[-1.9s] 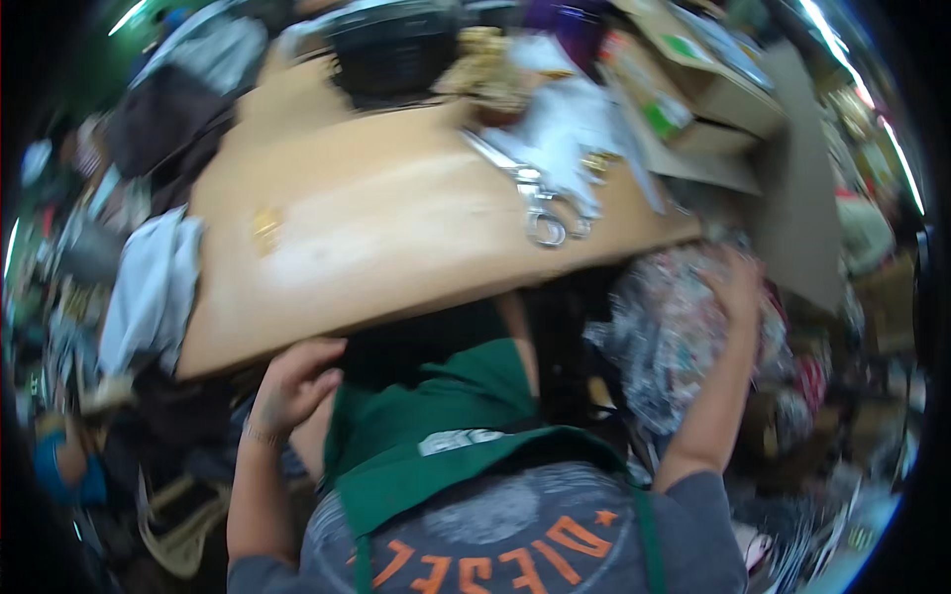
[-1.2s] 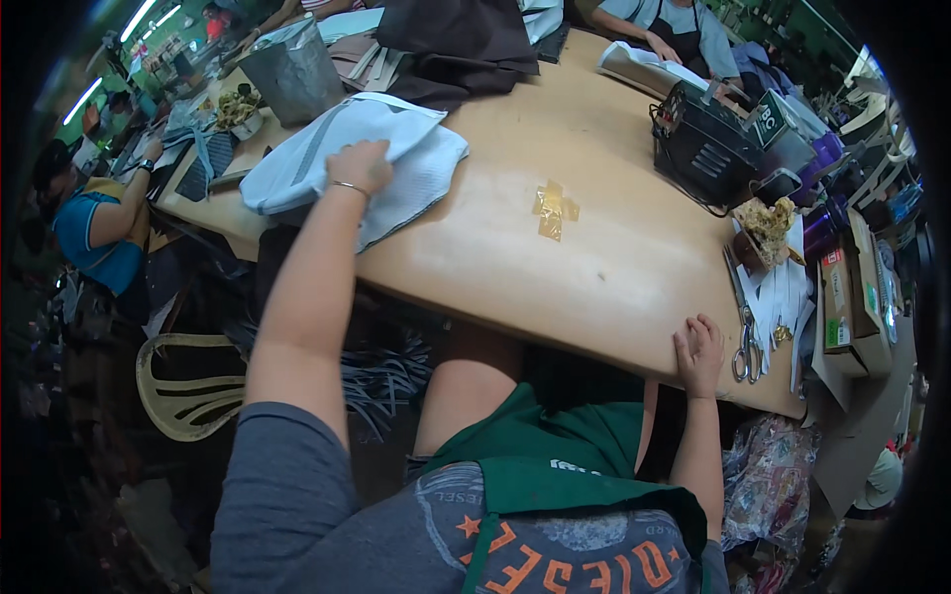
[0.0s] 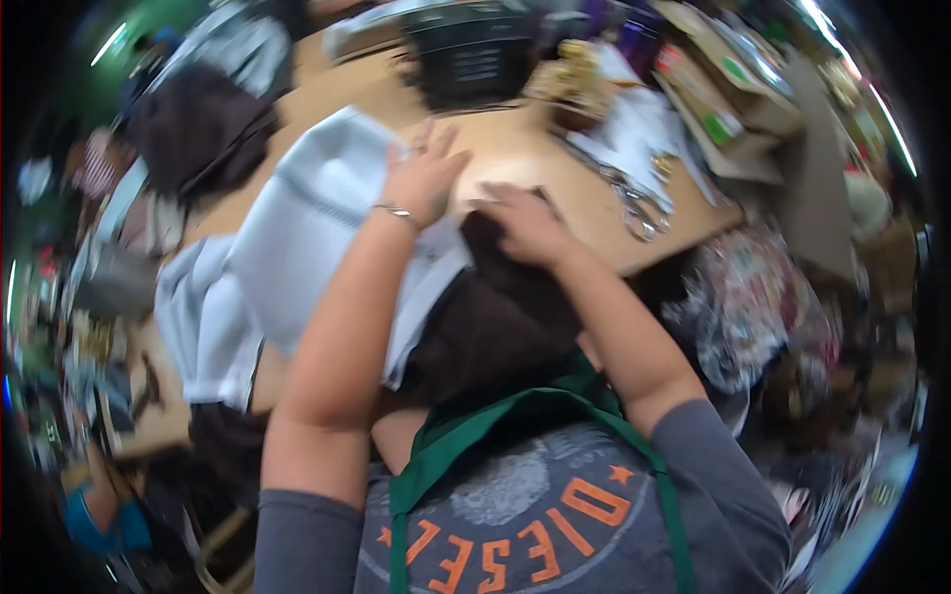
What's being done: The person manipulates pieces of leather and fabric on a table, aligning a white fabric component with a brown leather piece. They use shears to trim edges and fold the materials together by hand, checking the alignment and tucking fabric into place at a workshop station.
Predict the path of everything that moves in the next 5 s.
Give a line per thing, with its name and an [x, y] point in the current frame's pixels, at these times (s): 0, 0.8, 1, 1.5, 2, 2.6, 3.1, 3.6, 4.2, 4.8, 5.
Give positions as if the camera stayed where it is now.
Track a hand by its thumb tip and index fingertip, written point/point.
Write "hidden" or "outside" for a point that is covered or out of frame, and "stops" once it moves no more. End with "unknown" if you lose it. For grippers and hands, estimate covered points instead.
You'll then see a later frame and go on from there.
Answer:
white fabric bag with grey stripe and brown lining: [409, 267] [448, 223] [420, 236] [380, 240] [381, 228] [374, 229] [376, 227] [379, 242] [365, 235] [383, 226] [393, 231]
left hand: [446, 180]/[459, 155] [484, 279]/[476, 229] [504, 302]/[490, 238] [485, 264]/[452, 220] [423, 321]/[401, 286] [490, 324]/[457, 315] [413, 294]/[402, 298] [455, 312]/[463, 322] [392, 220]/[372, 189] [361, 282]/[342, 243] [420, 255]/[397, 215]
right hand: [510, 236]/[474, 204] [564, 293]/[562, 295] [488, 232]/[487, 241] [431, 219]/[444, 234] [462, 188]/[473, 198] [457, 277]/[455, 282] [478, 301]/[469, 292] [490, 313]/[489, 304] [441, 409]/[435, 388] [483, 149]/[482, 150] [521, 178]/[526, 165]

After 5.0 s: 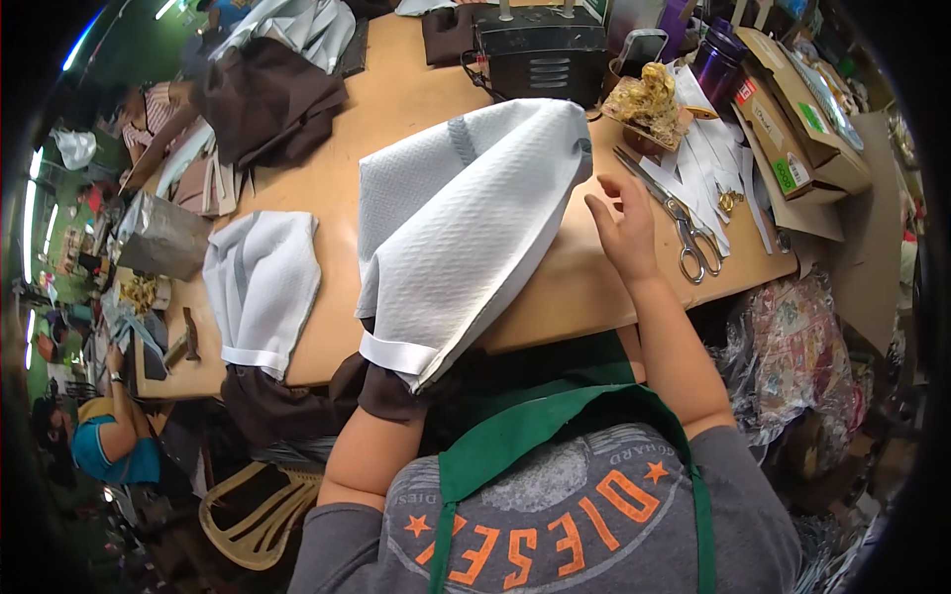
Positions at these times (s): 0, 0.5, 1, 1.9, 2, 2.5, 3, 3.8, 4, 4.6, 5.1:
white fabric bag with grey stripe and brown lining: [443, 260] [468, 269] [482, 272] [478, 267] [478, 267] [482, 273] [464, 254] [423, 264] [433, 255] [420, 236] [394, 249]
large metal shears: [678, 212] [678, 212] [678, 212] [678, 212] [678, 212] [678, 212] [678, 212] [678, 212] [678, 212] [677, 209] [668, 301]
left hand: [469, 270]/[452, 225] [484, 297]/[462, 243] [495, 299]/[465, 236] [515, 291]/[494, 228] [516, 291]/[495, 229] [534, 301]/[517, 236] [520, 322]/[516, 261] [458, 318]/[439, 283] [439, 320]/[429, 299] [386, 280]/[379, 250] [364, 274]/[365, 242]
right hand: [582, 199]/[590, 186] [560, 270]/[565, 255] [556, 309]/[545, 294] [551, 301]/[547, 287] [552, 303]/[545, 289] [525, 363]/[500, 353] [522, 318]/[496, 313] [493, 360]/[432, 297] [473, 392]/[429, 315] [701, 251]/[708, 244] [661, 348]/[663, 335]

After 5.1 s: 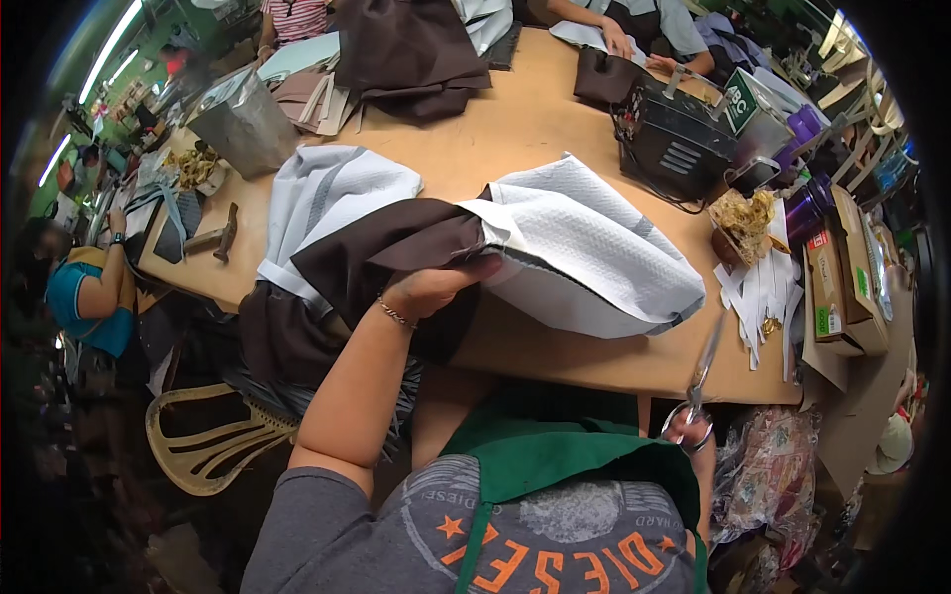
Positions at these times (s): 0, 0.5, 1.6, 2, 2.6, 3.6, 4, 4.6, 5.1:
white fabric bag with grey stripe and brown lining: [528, 249] [528, 261] [523, 286] [530, 307] [548, 302] [548, 298] [550, 302] [548, 299] [550, 291]
large metal shears: [697, 389] [617, 363] [659, 358] [718, 325] [726, 337] stops
left hand: [491, 259]/[498, 230] [463, 231]/[484, 236] [452, 249]/[487, 251] [423, 298]/[455, 297] [492, 320]/[525, 302] [500, 311]/[543, 315] [539, 379]/[547, 348] [530, 377]/[524, 317] [512, 349]/[526, 334]
right hand: [677, 427]/[680, 417] [621, 439]/[641, 410] [646, 431]/[653, 408] [723, 368]/[735, 357] [537, 290]/[551, 279] [552, 363]/[560, 353] [542, 351]/[552, 339] [563, 266]/[575, 247] [560, 337]/[566, 317]

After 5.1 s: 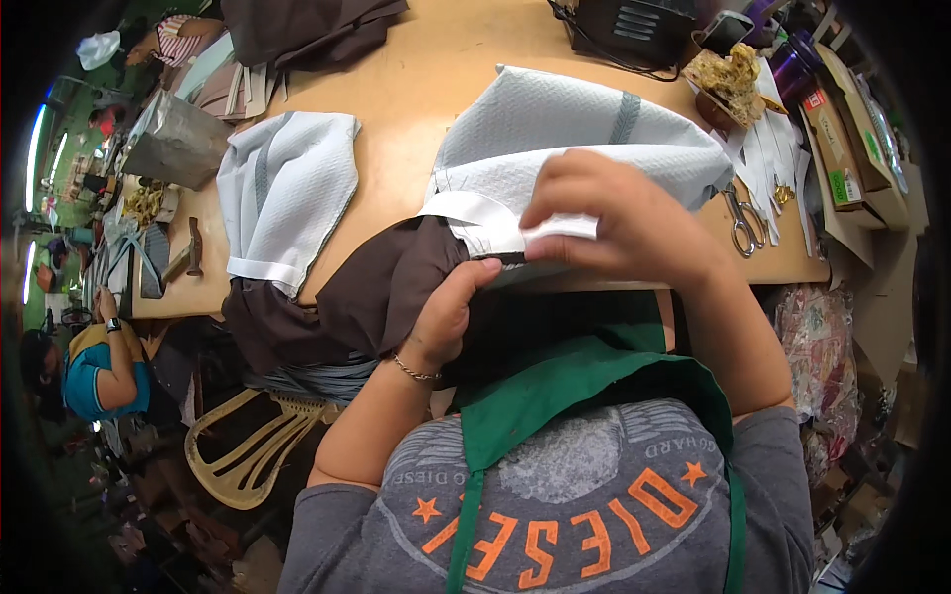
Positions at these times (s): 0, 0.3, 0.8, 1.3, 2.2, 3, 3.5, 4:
white fabric bag with grey stripe and brown lining: [513, 190] [516, 193] [528, 196] [534, 188] stops
left hand: [490, 268]/[504, 247] [494, 268]/[508, 245] [479, 260]/[504, 248] [492, 241]/[519, 232] [538, 250]/[545, 239] [505, 249]/[524, 233] [538, 256]/[540, 241] [541, 267]/[543, 254]
right hand: [533, 241]/[535, 215] [537, 259]/[537, 251] [532, 262]/[532, 251] [553, 284]/[538, 266] [552, 247]/[555, 243] [564, 234]/[574, 227] [558, 238]/[564, 232] [560, 253]/[578, 240]

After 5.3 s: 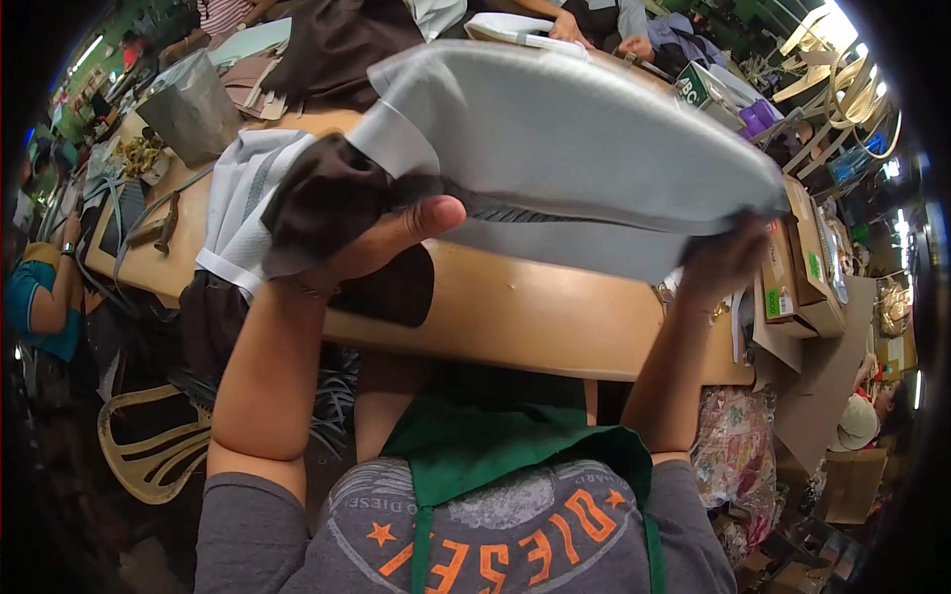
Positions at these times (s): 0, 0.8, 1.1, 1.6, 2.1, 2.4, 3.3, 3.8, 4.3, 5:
white fabric bag with grey stripe and brown lining: [505, 156] [480, 268] [496, 265] [499, 267] [526, 274] [514, 287] [527, 281] [525, 287] [510, 295] [515, 271]
left hand: [452, 202]/[419, 154] [456, 320]/[432, 273] [466, 302]/[456, 292] [434, 347]/[446, 305] [458, 378]/[464, 319] [421, 417]/[426, 380] [523, 325]/[530, 308] [510, 304]/[508, 288] [499, 331]/[490, 334] [499, 241]/[501, 241]
right hand: [740, 221]/[745, 217] [624, 273]/[612, 249] [536, 345]/[535, 324] [510, 355]/[508, 343] [529, 363]/[528, 353] [530, 379]/[524, 362] [538, 388]/[543, 365] [533, 379]/[526, 362] [533, 376]/[525, 364] [521, 349]/[507, 326]

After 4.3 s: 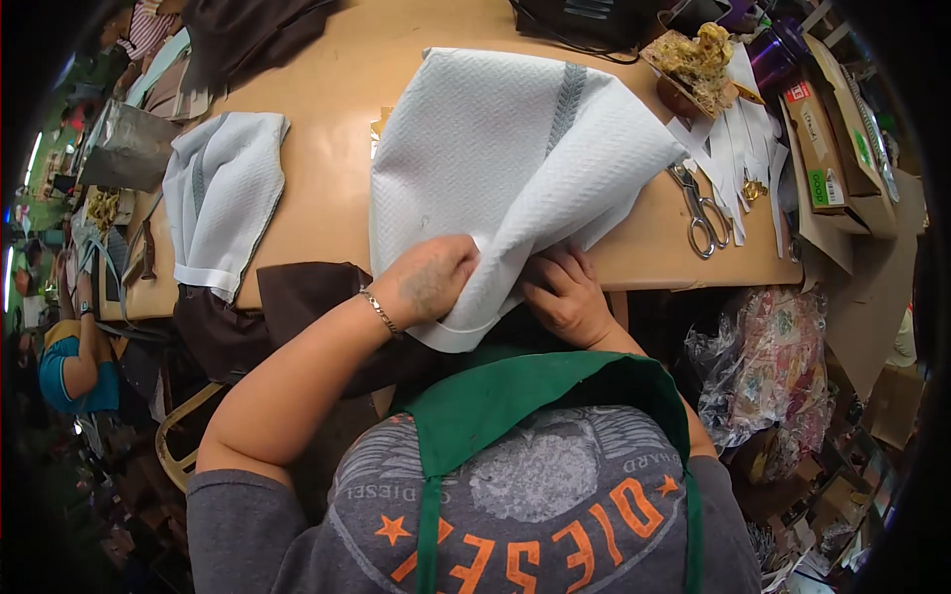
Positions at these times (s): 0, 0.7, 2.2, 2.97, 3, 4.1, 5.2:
white fabric bag with grey stripe and brown lining: [483, 208] [477, 179] [458, 182] [477, 180] [475, 180] [465, 182] [437, 184]
left hand: [472, 255]/[467, 259] [441, 151]/[443, 150] [483, 249]/[493, 186] unknown
right hand: [533, 296]/[519, 285] [511, 268]/[488, 244] [490, 258]/[485, 227] [557, 221]/[561, 189] [557, 221]/[560, 189] [544, 219]/[537, 192] [443, 310]/[457, 297]

